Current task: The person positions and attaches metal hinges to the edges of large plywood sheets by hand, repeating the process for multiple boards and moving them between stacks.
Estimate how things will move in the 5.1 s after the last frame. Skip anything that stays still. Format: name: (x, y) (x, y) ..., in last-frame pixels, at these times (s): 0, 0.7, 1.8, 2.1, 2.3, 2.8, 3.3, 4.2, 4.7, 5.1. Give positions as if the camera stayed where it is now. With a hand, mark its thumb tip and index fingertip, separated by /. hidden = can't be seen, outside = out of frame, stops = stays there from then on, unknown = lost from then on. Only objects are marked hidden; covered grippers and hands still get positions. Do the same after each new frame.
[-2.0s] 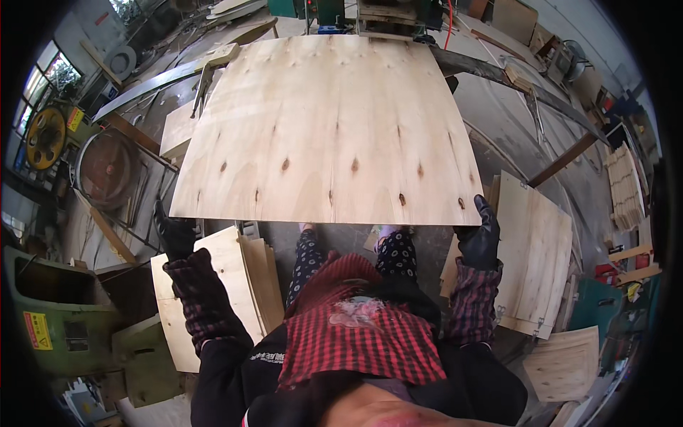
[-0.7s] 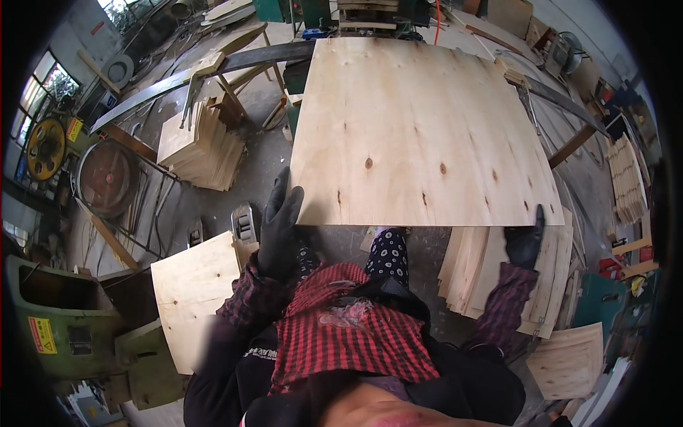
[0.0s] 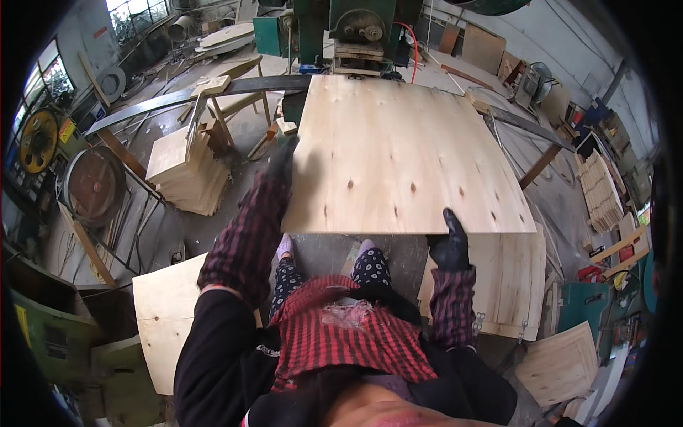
plywood sheet with rows of dark knots: (400, 149) (403, 85) (319, 156) (311, 151) (300, 145) (306, 142) (309, 142) (402, 147) (398, 147) (415, 207)
left hand: (296, 135)/(303, 137) (210, 113)/(216, 101) (308, 257)/(298, 230) (285, 235)/(275, 208) (265, 219)/(260, 204) (209, 238)/(221, 223) (175, 228)/(170, 204) (322, 219)/(317, 187) (310, 211)/(295, 182) (275, 208)/(288, 202)
right hand: (450, 214)/(442, 205) (534, 205)/(541, 186) (482, 231)/(477, 223) (460, 220)/(451, 218) (447, 212)/(437, 209) (445, 207)/(437, 203) (457, 211)/(448, 205) (530, 221)/(521, 214) (463, 214)/(445, 202) (465, 262)/(457, 252)

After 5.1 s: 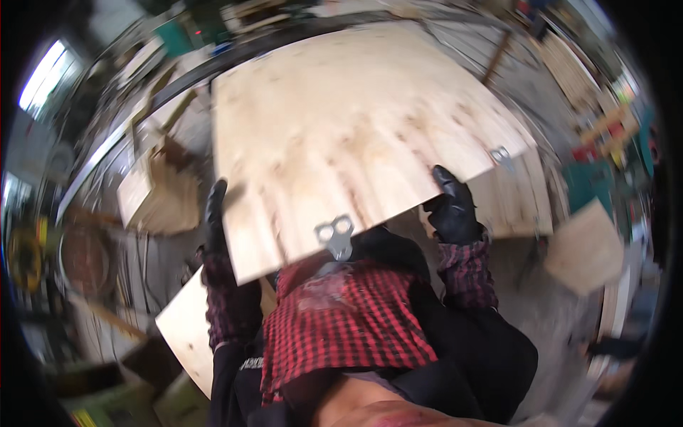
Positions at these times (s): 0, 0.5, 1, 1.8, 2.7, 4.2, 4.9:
plywood sheet with rows of dark knots: (357, 133) (502, 195) (477, 158) (420, 154) (493, 154) (487, 159) (487, 159)
pale plywood sheet with a few knots and a crack: (192, 326) (192, 326) (192, 326) (192, 326) (192, 326) (200, 338) (204, 346)
left hand: (221, 198)/(234, 186) (393, 167)/(404, 155) (270, 224)/(257, 218) (279, 318)/(265, 319) (249, 319)/(244, 321) (256, 306)/(243, 313) (297, 316)/(280, 322)
right hand: (438, 171)/(426, 164) (534, 249)/(537, 237) (469, 226)/(468, 225) (394, 163)/(399, 157) (443, 203)/(467, 192) (445, 207)/(449, 209) (402, 187)/(409, 188)

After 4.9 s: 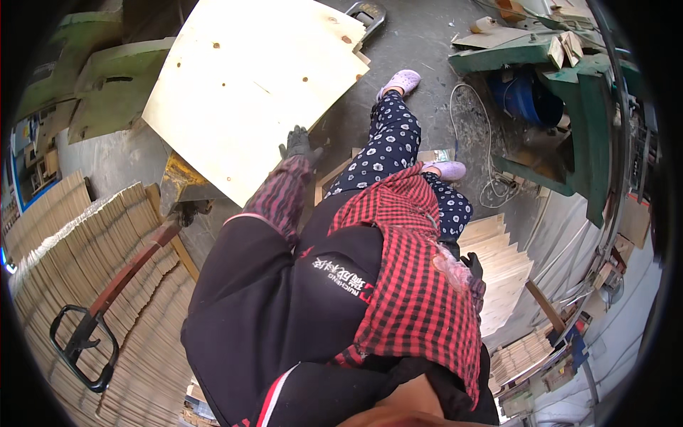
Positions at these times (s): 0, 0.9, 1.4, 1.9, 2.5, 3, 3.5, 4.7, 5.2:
pale plywood sheet with a few knots and a crack: (251, 91) (208, 137) (383, 255) (518, 353) (594, 317) (612, 312) (610, 326) (582, 352) (587, 350)
left hand: (321, 153)/(303, 130) (222, 142)/(240, 135) (291, 217)/(301, 201) (424, 250)/(426, 231) (517, 220)/(521, 196) (518, 209)/(525, 185) (473, 92)/(489, 67) (548, 217)/(561, 197) (527, 213)/(546, 199)
right hand: (472, 253)/(467, 253) (497, 199)/(491, 192) (471, 163)/(471, 145) (479, 287)/(482, 277) (529, 315)/(536, 299) (526, 296)/(532, 286) (529, 295)/(534, 283) (509, 344)/(515, 333) (514, 339)/(520, 328)

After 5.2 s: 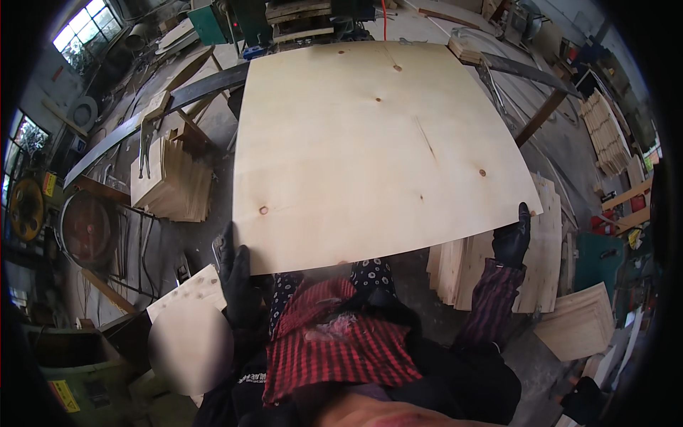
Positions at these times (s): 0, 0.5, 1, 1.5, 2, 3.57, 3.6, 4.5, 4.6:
pale plywood sheet with a few knots and a crack: (374, 144) (370, 141) (374, 158) (379, 194) (294, 76) (260, 186) (260, 183) (243, 174) (251, 175)
left hand: (247, 260)/(239, 239) (277, 255)/(255, 235) (252, 221)/(247, 200) (234, 223)/(252, 215) (136, 172)/(125, 157) (205, 264)/(218, 254) (205, 263)/(217, 253) (145, 278)/(138, 259) (155, 274)/(145, 255)
right hand: (525, 209)/(515, 196) (521, 205)/(510, 193) (474, 202)/(459, 192) (465, 267)/(469, 250) (583, 286)/(607, 238) (437, 218)/(421, 222) (436, 216)/(420, 220) (433, 212)/(419, 216) (450, 216)/(437, 217)

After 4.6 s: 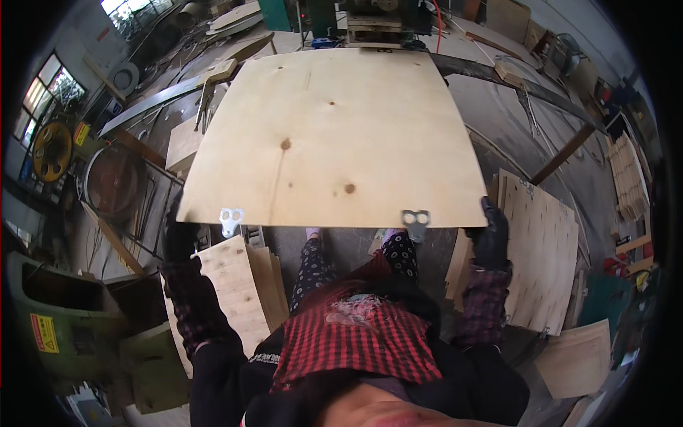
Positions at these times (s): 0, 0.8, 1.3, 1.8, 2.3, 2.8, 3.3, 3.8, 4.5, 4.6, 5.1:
pale plywood sheet with a few knots and a crack: (336, 130) (445, 137) (440, 141) (438, 143) (525, 262) (562, 287) (467, 226) stops
plywood sheet with one knotty face and one orange-striped face: (222, 294) (222, 294) (222, 294) (222, 294) (222, 294) (222, 294) (222, 294) (172, 301) (194, 315) (190, 317) (157, 317)
left hand: (199, 214)/(192, 195) (316, 200)/(319, 181) (313, 201)/(322, 184) (306, 171)/(317, 164) (396, 253)/(413, 250) (400, 250)/(413, 240) (247, 296)/(241, 300) (271, 303)/(251, 303) (276, 343)/(289, 334) (269, 344)/(280, 337) (137, 346)/(144, 335)
right hand: (491, 203)/(480, 203) (564, 217)/(557, 205) (498, 211)/(478, 194) (478, 199)/(465, 188) (534, 329)/(537, 316) (542, 336)/(540, 332) (495, 293)/(493, 292) (471, 240)/(474, 242) (409, 202)/(410, 202) (391, 198)/(392, 197) (341, 212)/(338, 210)

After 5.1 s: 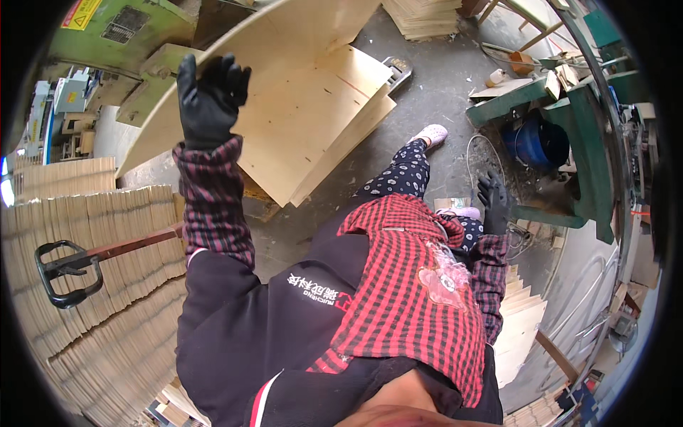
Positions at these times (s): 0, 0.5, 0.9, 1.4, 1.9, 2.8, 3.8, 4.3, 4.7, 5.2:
plywood sheet with one knotty face and one orange-striped face: (256, 59) (279, 50) (323, 83) (378, 40) (551, 88) (587, 187) (620, 211) (622, 232) (594, 244) (586, 257)
left hand: (186, 69)/(212, 63) (203, 74)/(243, 65) (229, 134)/(257, 132) (312, 145)/(333, 151) (374, 103)/(404, 107) (496, 197)/(509, 176) (448, 72)/(465, 58) (442, 16)/(447, 10) (513, 117)/(516, 97) (531, 207)/(552, 197)
right hand: (497, 183)/(491, 174) (479, 169)/(484, 158) (429, 47)/(436, 25) outside (569, 179)/(578, 172) (566, 317)/(569, 300) (543, 318)/(545, 303) (546, 319)/(549, 306) (524, 370)/(530, 361) (526, 377)/(531, 368)

